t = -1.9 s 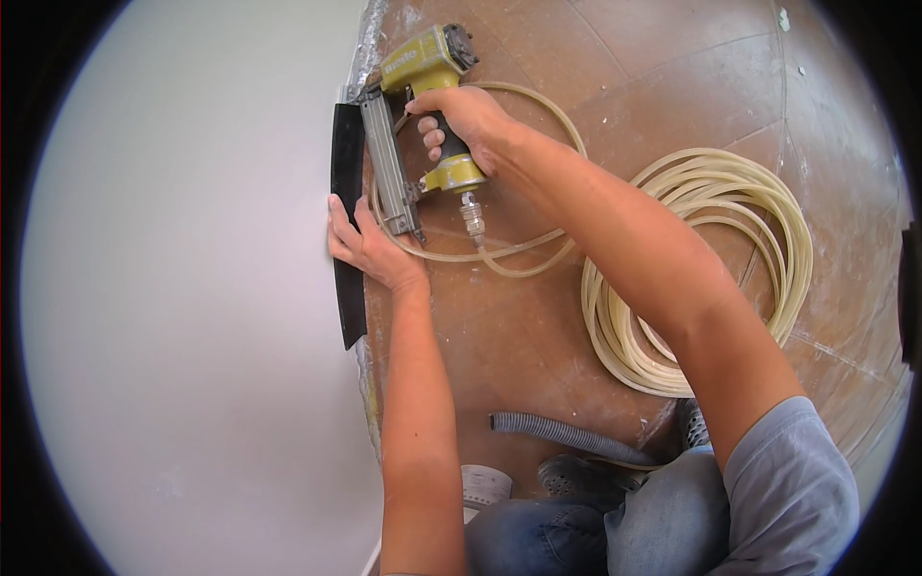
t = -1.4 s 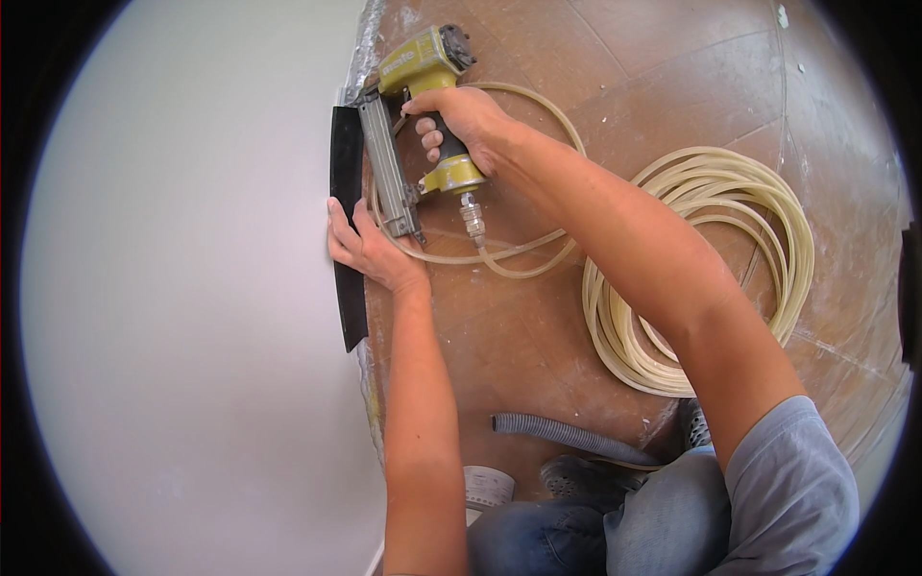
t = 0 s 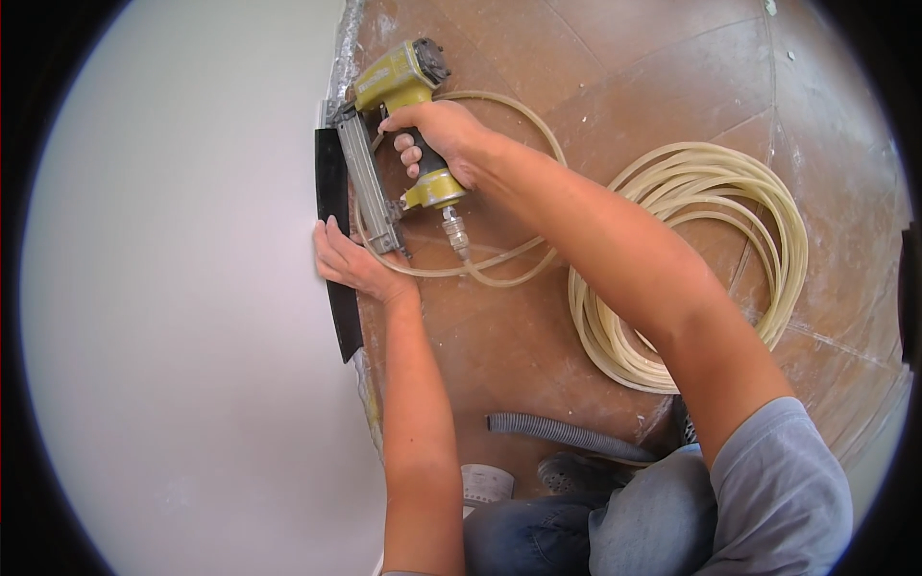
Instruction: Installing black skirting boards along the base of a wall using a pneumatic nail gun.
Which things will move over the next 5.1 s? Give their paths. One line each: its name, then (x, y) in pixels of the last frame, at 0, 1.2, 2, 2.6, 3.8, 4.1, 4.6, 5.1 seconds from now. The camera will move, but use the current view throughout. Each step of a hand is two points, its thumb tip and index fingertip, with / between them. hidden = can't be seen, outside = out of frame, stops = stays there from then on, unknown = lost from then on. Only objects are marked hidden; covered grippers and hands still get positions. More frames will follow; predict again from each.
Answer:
yellow pneumatic nail gun: (403, 118) (401, 119) (420, 128) (821, 319) (675, 421) (655, 395) (652, 395) (616, 366)
black skirting board: (334, 243) (332, 242) (338, 248) (334, 249) (354, 283) (388, 330) (425, 411) (450, 530)
left hand: (370, 223)/(333, 219) (361, 229)/(336, 223) (359, 236)/(335, 224) (352, 297)/(327, 290) (380, 366)/(370, 357) (413, 402)/(408, 392) (421, 484)/(410, 474) outside
right hand: (385, 123)/(389, 128) (384, 125)/(388, 130) (409, 135)/(412, 139) (805, 344)/(805, 329) (689, 445)/(711, 382) (670, 418)/(676, 362) (678, 406)/(658, 370) (652, 376)/(616, 351)

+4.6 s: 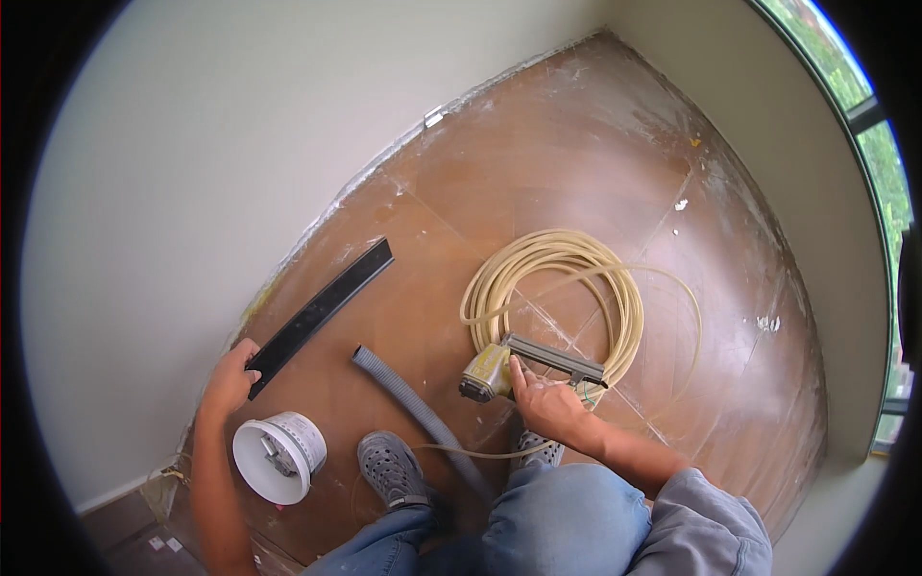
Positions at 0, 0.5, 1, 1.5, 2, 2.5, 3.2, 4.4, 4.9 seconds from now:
yellow pneumatic nail gun: (511, 369) (488, 343) (499, 341) (534, 321) (452, 390) stops
black skirting board: (317, 312) (234, 469) (242, 560) (237, 471) (234, 447) (229, 525) (246, 488) (220, 520) (222, 519)
white bucket of metal clips: (279, 456) (279, 456) (279, 456) (279, 456) (279, 456) (284, 471) (251, 514) stops
metal mounting clip: hidden hidden hidden hidden hidden hidden hidden (229, 503) (219, 519)
left hand: (255, 381)/(254, 361) (234, 561)/(222, 559) outside (232, 529)/(224, 525) (224, 484)/(218, 480) (247, 563)/(240, 559) (235, 521)/(228, 514) stops
right hand: (524, 402)/(519, 358) (508, 374)/(494, 330) (522, 375)/(501, 327) (566, 347)/(541, 330) (347, 418)/(363, 399) (309, 455)/(311, 437) (300, 488)/(289, 471) (235, 510)/(227, 493) (225, 525)/(224, 517)

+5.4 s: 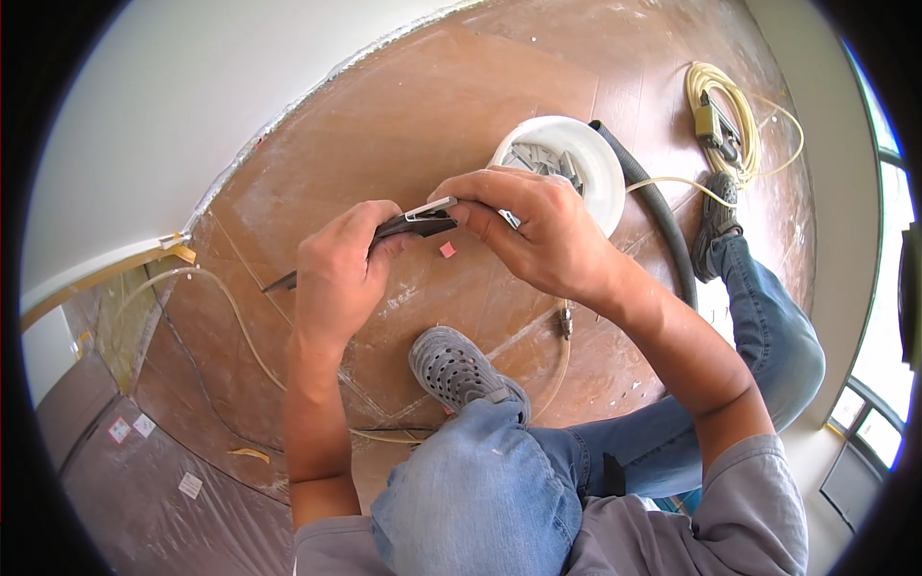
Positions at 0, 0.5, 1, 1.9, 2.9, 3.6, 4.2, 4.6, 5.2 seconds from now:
black skirting board: (377, 235) (378, 229) (328, 268) (379, 252) (286, 160) (241, 161) (238, 161) (238, 167) (234, 172)
metal mounting clip: (431, 209) (432, 207) (467, 210) (401, 186) (403, 103) (323, 89) (318, 88) (314, 96) (306, 103)
left hand: (404, 236)/(394, 212) (408, 234)/(407, 207) (425, 232)/(426, 212) (376, 208)/(380, 198) (321, 140)/(325, 123) (272, 132)/(270, 117) (283, 109)/(288, 123) (278, 114)/(286, 124) (263, 126)/(272, 135)
right hand: (465, 212)/(450, 194) (434, 227)/(430, 200) (448, 229)/(440, 204) (414, 230)/(440, 197) (402, 112)/(407, 98) (321, 140)/(319, 113) (316, 136)/(310, 102) (439, 135)/(447, 121) (651, 130)/(655, 136)

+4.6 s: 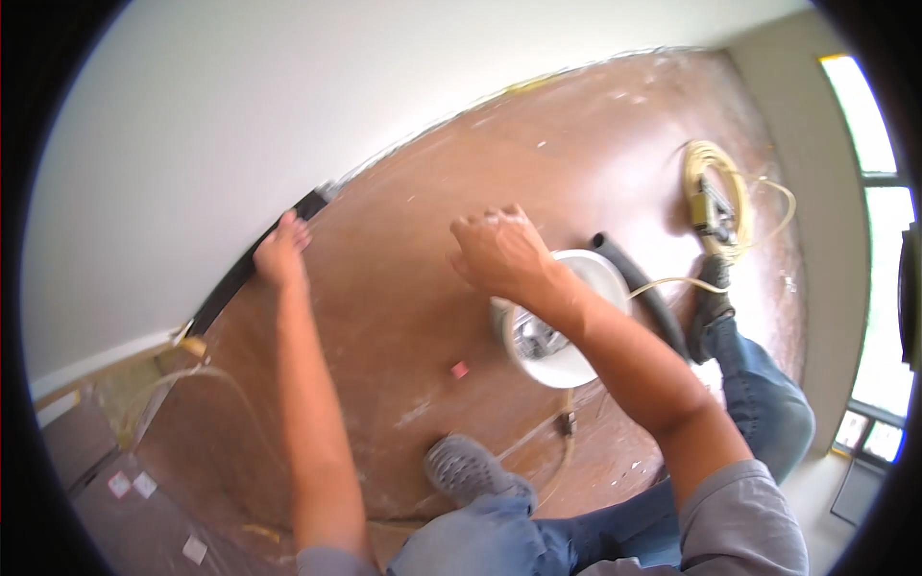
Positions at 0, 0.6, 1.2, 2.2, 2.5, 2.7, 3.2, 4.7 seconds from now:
yellow pneumatic nail gun: (709, 213) (709, 213) (700, 220) (373, 243) (369, 240) stops
metal mounting clip: (327, 192) (323, 190) (308, 201) (337, 183) stops
left hand: (291, 208)/(299, 217) (275, 215)/(283, 222) (260, 230)/(264, 236) (290, 199)/(310, 208) stops
right hand: (457, 257)/(464, 240) (654, 234)/(658, 237) (701, 243)/(707, 204) (391, 263)/(378, 230) (388, 257)/(372, 226) stops

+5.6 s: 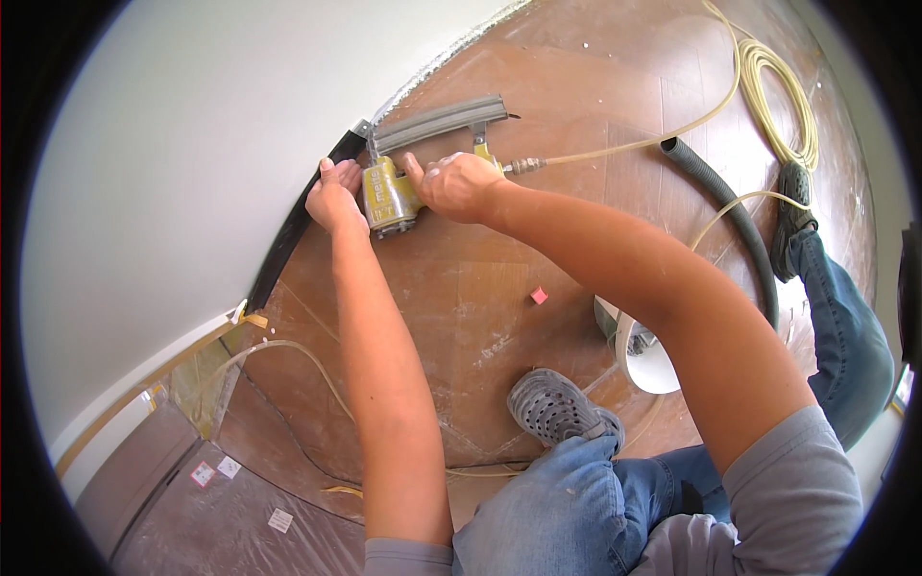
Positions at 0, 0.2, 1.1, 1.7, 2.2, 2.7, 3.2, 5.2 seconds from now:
yellow pneumatic nail gun: (412, 173) (412, 172) (409, 171) (395, 152) (431, 164) (421, 165) (422, 166) (410, 176)
left hand: (322, 161)/(346, 162) (321, 161)/(345, 162) (320, 164)/(345, 164) (313, 176)/(338, 174) (320, 164)/(350, 167) (319, 165)/(345, 169) (320, 165)/(346, 169) (370, 209)/(358, 196)
right hand: (436, 188)/(412, 158) (433, 188)/(411, 157) (432, 189)/(410, 164) (433, 174)/(442, 150) (420, 179)/(413, 173) (410, 181)/(399, 173) (412, 184)/(400, 175) (400, 196)/(391, 188)

